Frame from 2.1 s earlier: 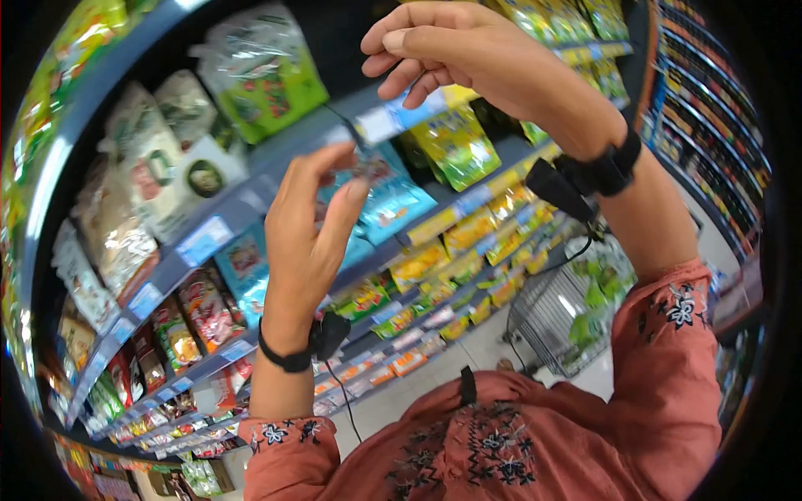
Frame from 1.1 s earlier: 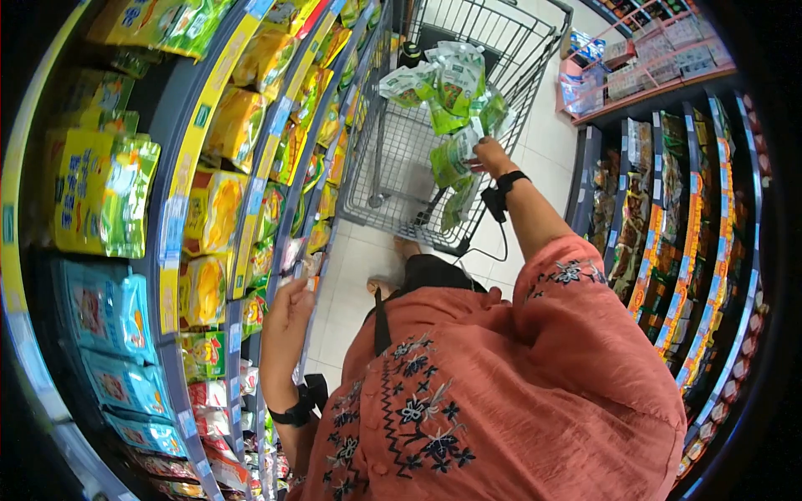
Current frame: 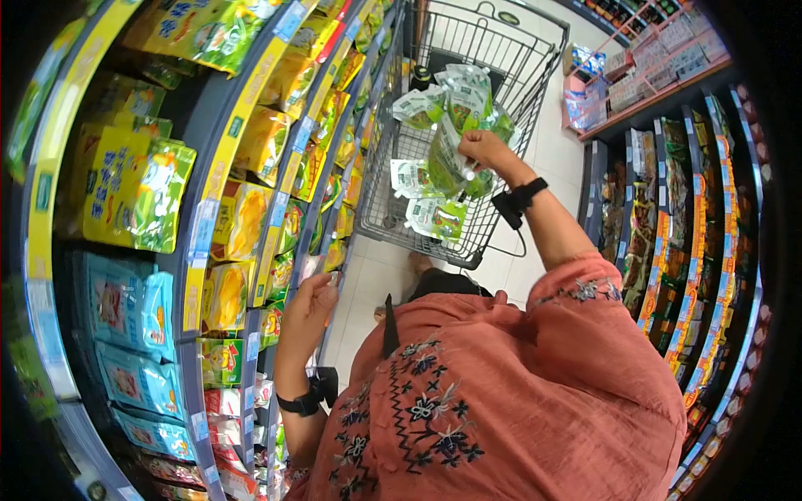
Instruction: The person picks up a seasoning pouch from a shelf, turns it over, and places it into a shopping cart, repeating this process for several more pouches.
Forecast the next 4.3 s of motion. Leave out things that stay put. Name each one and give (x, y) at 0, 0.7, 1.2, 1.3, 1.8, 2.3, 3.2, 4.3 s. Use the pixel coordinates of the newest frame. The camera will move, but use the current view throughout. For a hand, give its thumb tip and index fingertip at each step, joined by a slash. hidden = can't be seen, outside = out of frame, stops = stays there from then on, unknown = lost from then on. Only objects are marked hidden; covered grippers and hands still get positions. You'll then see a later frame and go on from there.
green and white spouted seasoning pouch: (451, 160) (242, 340) (190, 400) (189, 440) (145, 433) (131, 420) (70, 432) hidden
left hand: (335, 290)/(329, 277) (234, 403)/(209, 307) (192, 464)/(184, 401) (190, 498)/(199, 463) (162, 477)/(139, 418) (180, 474)/(160, 430) outside/(119, 449) unknown
right hand: (458, 147)/(464, 155) (118, 288)/(154, 257) (108, 406)/(101, 354) (132, 486)/(110, 430) (85, 459)/(92, 430) (56, 400)/(69, 372) unknown

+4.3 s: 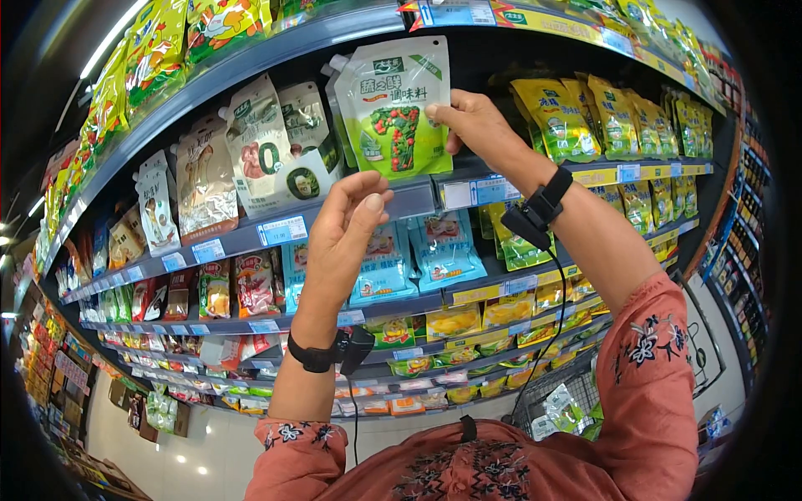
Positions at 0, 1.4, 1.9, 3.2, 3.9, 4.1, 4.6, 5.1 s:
green and white spouted seasoning pouch: (396, 110) (370, 104) (371, 105) (348, 115) (352, 116) (359, 112) (372, 121) (372, 121)
left hand: (374, 196)/(377, 175) (414, 157)/(394, 140) (418, 157)/(401, 146) (404, 143)/(388, 146) (404, 147)/(389, 146) (399, 153)/(388, 145) (487, 325)/(489, 317) (501, 364)/(500, 359)
right hand: (427, 109)/(423, 114) (434, 135)/(433, 130) (540, 191)/(528, 182) (545, 294)/(532, 291) (543, 317)/(530, 313) (546, 326)/(534, 322) (654, 344)/(648, 338) (596, 389)/(593, 390)

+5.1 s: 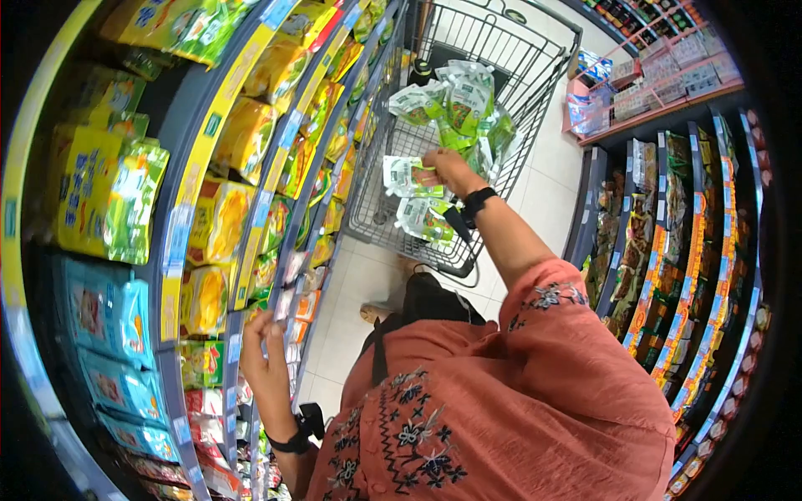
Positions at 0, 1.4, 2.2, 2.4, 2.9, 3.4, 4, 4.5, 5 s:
green and white spouted seasoning pouch: (412, 177) (413, 175) (440, 66) (306, 54) (54, 392) (97, 447) (77, 453) hidden hidden
left hand: (273, 328)/(267, 317) (339, 265)/(335, 262) (306, 289)/(304, 266) (234, 319)/(210, 245) (101, 492)/(68, 448) unknown
right hand: (422, 158)/(420, 160) (431, 172)/(432, 175) (504, 110)/(491, 89) (438, 116)/(409, 65) (156, 446)/(116, 388) (121, 499)/(96, 459) unknown

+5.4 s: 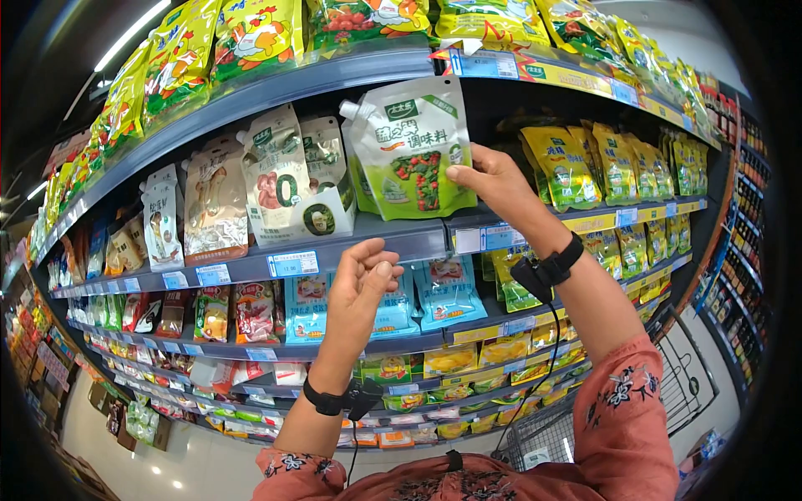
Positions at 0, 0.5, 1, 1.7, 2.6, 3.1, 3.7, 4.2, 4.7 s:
green and white spouted seasoning pouch: (414, 148) (398, 152) (394, 150) (394, 150) hidden hidden hidden hidden (395, 163)
green and white spouted seasoning pouch: (536, 458) (536, 458) (536, 458) (536, 458) (536, 458) (536, 458) (530, 472) (574, 435) (542, 418)
left hand: (384, 264)/(380, 243) (408, 235)/(397, 205) (432, 232)/(417, 198) (426, 228)/(412, 200) (515, 411)/(514, 398) (530, 436)/(524, 433) (524, 439)/(521, 436) (515, 447)/(512, 441) (524, 418)/(534, 413)
right hand: (451, 170)/(443, 162) (425, 170)/(423, 169) (428, 185)/(429, 180) (483, 187)/(486, 185) (607, 400)/(604, 401) (557, 458)/(558, 458) (544, 472)/(544, 473) (575, 440)/(574, 441) (542, 440)/(547, 436)

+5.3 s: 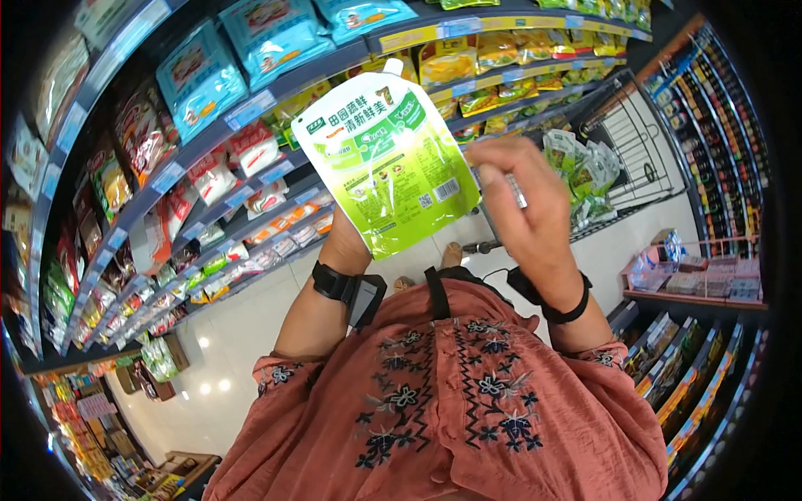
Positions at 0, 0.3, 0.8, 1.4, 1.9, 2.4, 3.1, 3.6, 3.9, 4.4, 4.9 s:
green and white spouted seasoning pouch: (386, 160) (360, 171) (342, 174) (432, 84) outside hidden hidden hidden hidden hidden hidden
left hand: (358, 152)/(401, 136) (330, 155)/(380, 133) (319, 164)/(366, 139) (405, 75)/(397, 45) outside unknown
right hand: (488, 173)/(480, 157) (469, 174)/(459, 155) (430, 191)/(416, 166) (409, 214)/(443, 92) (556, 37)/(497, 13) unknown

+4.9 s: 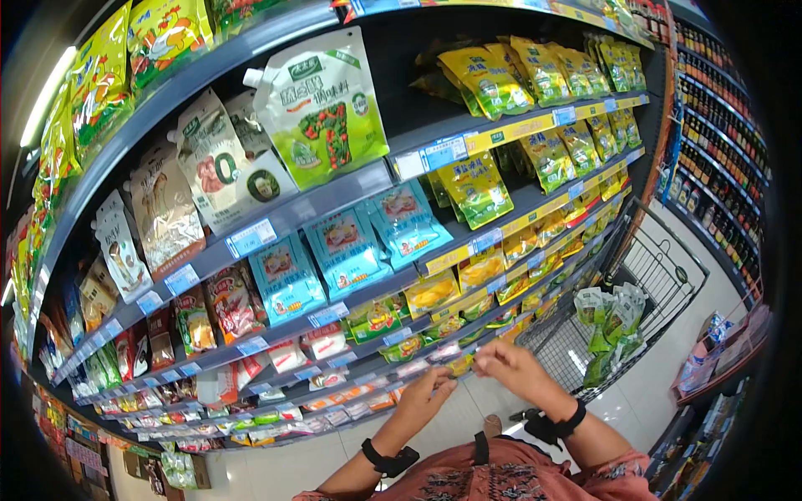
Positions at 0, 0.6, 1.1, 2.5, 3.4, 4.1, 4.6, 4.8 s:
green and white spouted seasoning pouch: (321, 110) (386, 174) (329, 105) (326, 104) (332, 156) hidden hidden hidden
left hand: (455, 385)/(449, 373) (372, 198)/(321, 172) (319, 146)/(273, 123) (336, 159)/(319, 125) (476, 382)/(474, 371) (506, 362)/(497, 357) (511, 366)/(501, 363) (516, 367)/(507, 362)
right hand: (484, 363)/(479, 361) (412, 207)/(427, 142) (361, 73)/(370, 81) (380, 106)/(387, 102) (555, 363)/(551, 367) (607, 350)/(609, 355) (600, 356)/(599, 360) (602, 352)/(600, 356)

